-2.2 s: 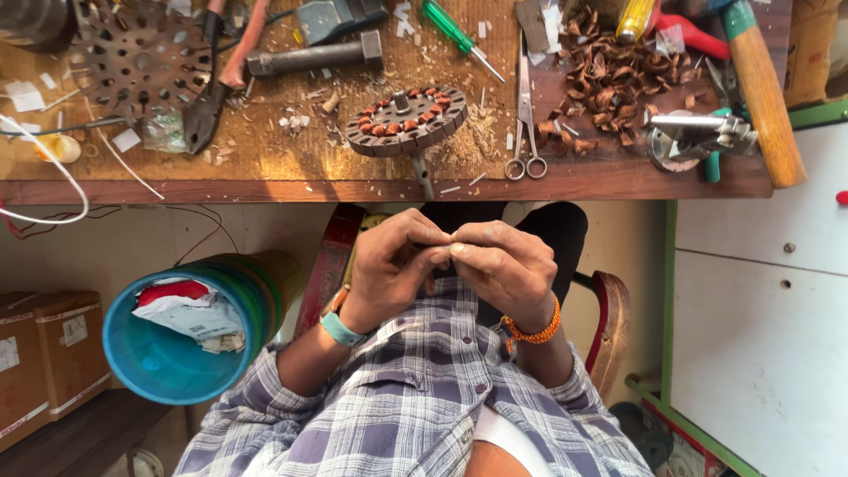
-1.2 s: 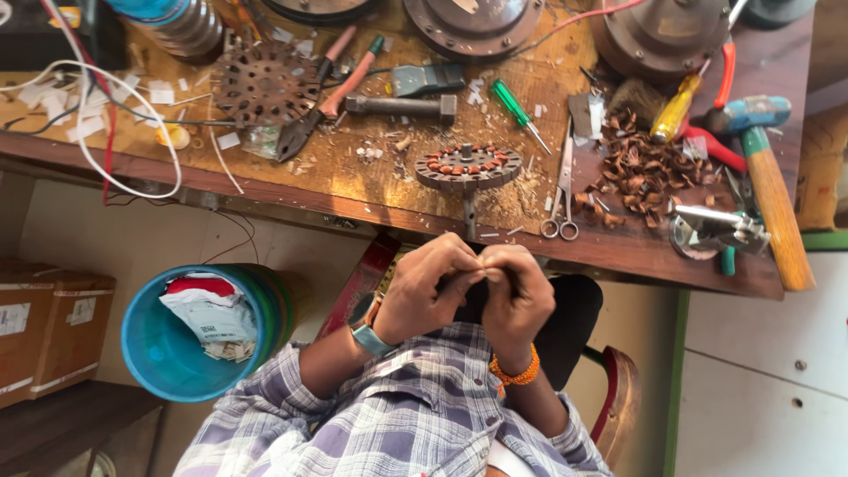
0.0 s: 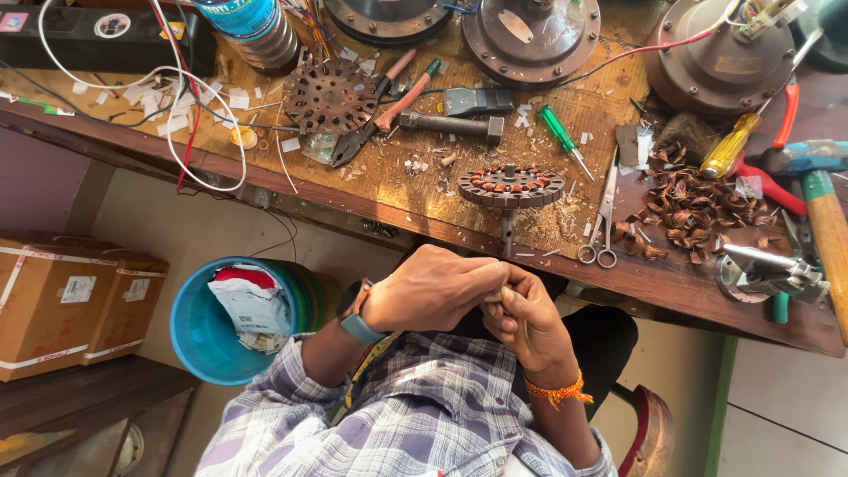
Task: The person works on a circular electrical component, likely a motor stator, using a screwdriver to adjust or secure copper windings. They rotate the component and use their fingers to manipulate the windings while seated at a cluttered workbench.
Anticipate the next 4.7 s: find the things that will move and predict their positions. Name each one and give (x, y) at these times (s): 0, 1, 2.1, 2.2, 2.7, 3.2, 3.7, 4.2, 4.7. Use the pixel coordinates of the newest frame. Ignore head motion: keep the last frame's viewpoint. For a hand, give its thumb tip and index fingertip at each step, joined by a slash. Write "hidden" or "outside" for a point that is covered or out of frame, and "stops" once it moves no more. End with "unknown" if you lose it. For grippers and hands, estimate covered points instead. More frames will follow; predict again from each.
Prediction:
round motor stator with copper windings and shaft: (510, 186) (510, 186) (519, 186) (519, 186) (520, 188) (525, 192) (526, 193) (525, 193) (516, 187)
small white insulation paper piece: hidden (519, 333) (530, 306) (530, 306) (532, 309) (538, 314) (529, 308) (526, 310) (535, 234)
left hand: (484, 296)/(497, 281) (467, 213)/(481, 168) (495, 200)/(508, 170) (493, 201)/(505, 172) (493, 200)/(507, 172) (507, 208)/(540, 177) (515, 205)/(539, 171) (515, 206)/(537, 179) (504, 206)/(530, 170)
right hand: (507, 289)/(496, 289) (528, 329)/(529, 329) (539, 303)/(541, 304) (538, 302)/(541, 302) (540, 303)/(543, 303) (545, 310)/(549, 309) (537, 305)/(539, 303) (533, 309)/(534, 305) (541, 233)/(544, 227)

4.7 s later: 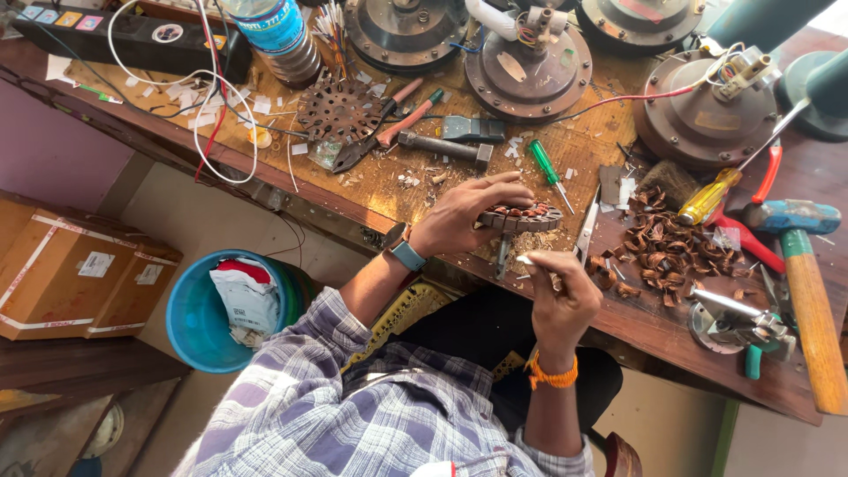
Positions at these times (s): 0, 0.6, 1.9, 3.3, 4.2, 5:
small white insulation paper piece: (525, 260) hidden hidden hidden (522, 224) (512, 224)
left hand: (500, 232)/(526, 201) (508, 226)/(525, 167) (510, 225)/(520, 193) (503, 234)/(510, 193) (514, 228)/(518, 204) (512, 223)/(516, 197)
right hand: (530, 259)/(534, 254) (515, 242)/(517, 237) (501, 249)/(505, 243) (505, 244)/(503, 241) (525, 227)/(534, 224) (525, 229)/(519, 220)

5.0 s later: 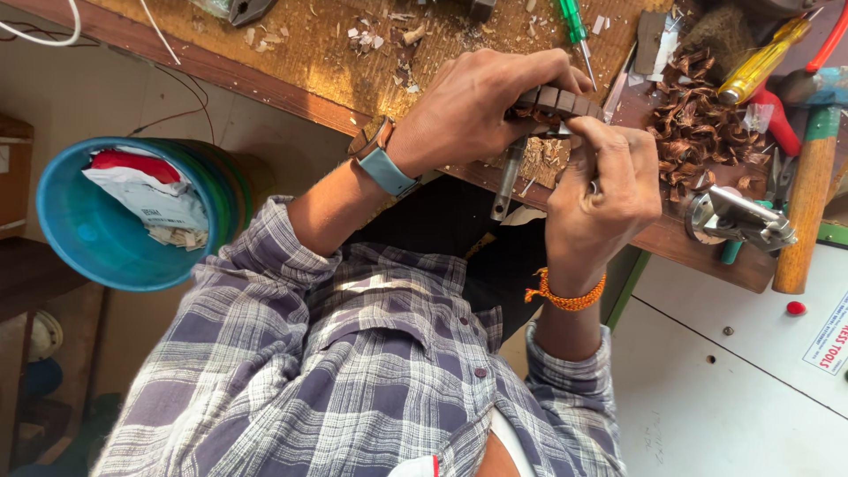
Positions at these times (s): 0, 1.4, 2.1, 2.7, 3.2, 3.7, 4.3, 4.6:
round motor stator with copper windings and shaft: (546, 106) (530, 118) (529, 113) (529, 109) (533, 105) (533, 112) (532, 102) (534, 115)
small white insulation paper piece: (563, 129) (538, 131) (540, 126) hidden hidden hidden hidden hidden
left hand: (559, 123)/(575, 82) (528, 137)/(543, 102) (528, 128)/(528, 104) (529, 134)/(521, 110) (530, 124)/(522, 107) (528, 131)/(533, 107) (531, 128)/(534, 106) (534, 137)/(548, 107)
right hand: (579, 136)/(578, 125) (550, 141)/(551, 135) (551, 140)/(551, 128) (548, 134)/(535, 122) (552, 124)/(545, 119) (554, 149)/(547, 131) (555, 138)/(545, 116) (551, 140)/(550, 132)

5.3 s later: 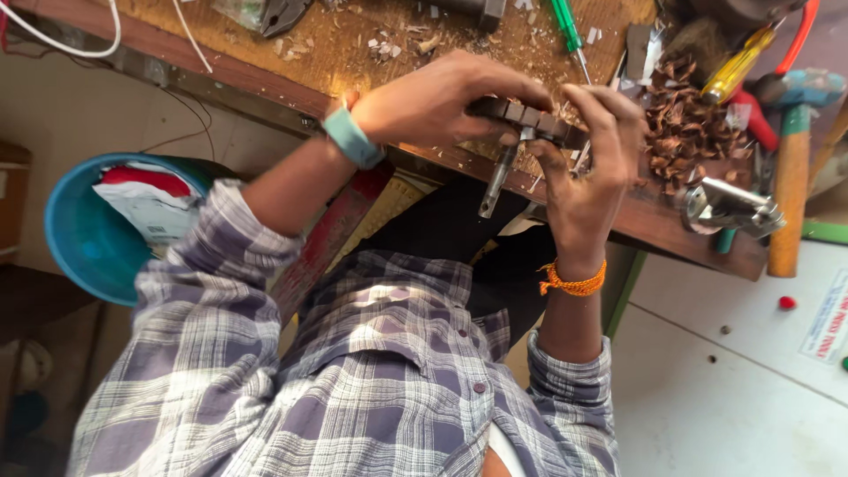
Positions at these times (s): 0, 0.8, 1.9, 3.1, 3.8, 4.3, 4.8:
round motor stator with copper windings and shaft: (526, 122) (539, 132) (560, 120) (555, 140) (545, 142) (543, 126) (541, 132)
small white insulation paper piece: (526, 134) (538, 146) (559, 133) (557, 155) (547, 145) (540, 138) (540, 147)
left hand: (511, 145)/(550, 96) (538, 159)/(536, 111) (544, 129)/(550, 96) (556, 162)/(560, 114) (549, 159)/(564, 120) (539, 162)/(539, 100) (539, 157)/(537, 110)
right hand: (531, 149)/(569, 98) (540, 155)/(563, 108) (574, 155)/(597, 100) (567, 161)/(576, 135) (570, 158)/(582, 108) (570, 141)/(593, 93) (544, 143)/(567, 118)

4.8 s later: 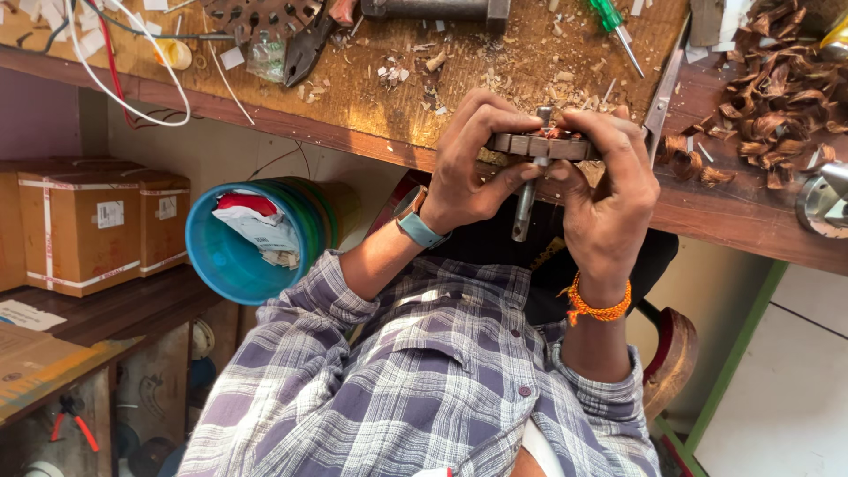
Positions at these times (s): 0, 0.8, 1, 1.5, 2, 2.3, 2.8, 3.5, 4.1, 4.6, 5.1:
round motor stator with copper windings and shaft: (541, 146) (541, 141) (543, 144) (541, 146) (534, 149) (530, 138) (535, 162) (552, 132) (574, 156) (575, 151) (542, 114)
left hand: (545, 171)/(533, 121) (545, 172)/(559, 118) (540, 162)/(553, 122) (530, 169)/(543, 113) (529, 173)/(537, 122) (535, 173)/(547, 118) (531, 180)/(545, 137) (550, 158)/(550, 70) (562, 201)/(572, 166) (565, 189)/(563, 145) (561, 129)/(525, 57)
right hand: (541, 160)/(571, 124) (545, 158)/(585, 98) (559, 161)/(578, 99) (560, 158)/(571, 118) (529, 159)/(560, 117) (528, 145)/(560, 103) (536, 172)/(561, 110) (649, 163)/(661, 128) (611, 204)/(592, 190) (607, 196)/(592, 191) (629, 228)/(610, 228)

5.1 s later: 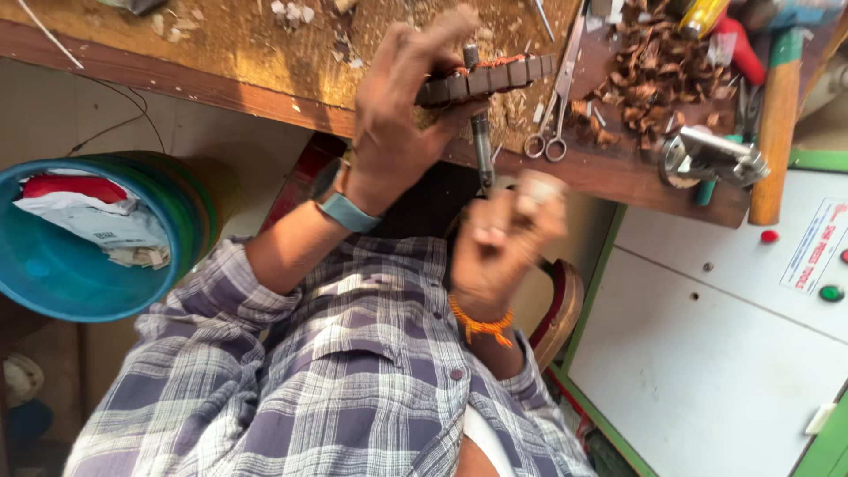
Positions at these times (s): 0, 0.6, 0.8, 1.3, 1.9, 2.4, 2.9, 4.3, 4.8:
round motor stator with copper windings and shaft: (481, 82) (432, 109) (444, 91) (454, 109) (433, 123) (443, 127) (433, 119) (446, 103) (438, 99)
green-handled screwdriver: (541, 13) (541, 13) outside (628, 115) (562, 180) (524, 179) (503, 208) (598, 146) (574, 163)
left hand: (495, 100)/(469, 17) (427, 81)/(451, 14) (433, 120)/(416, 21) (442, 134)/(449, 81) (430, 145)/(421, 82) (431, 148)/(433, 110) (424, 127)/(441, 92) (438, 122)/(444, 74) (436, 132)/(441, 62)
right hand: (561, 198)/(542, 199) outside outside (630, 114)/(655, 82) (558, 178)/(601, 145) (500, 150)/(574, 123) (506, 184)/(539, 175) (609, 158)/(617, 119) (573, 164)/(556, 137)

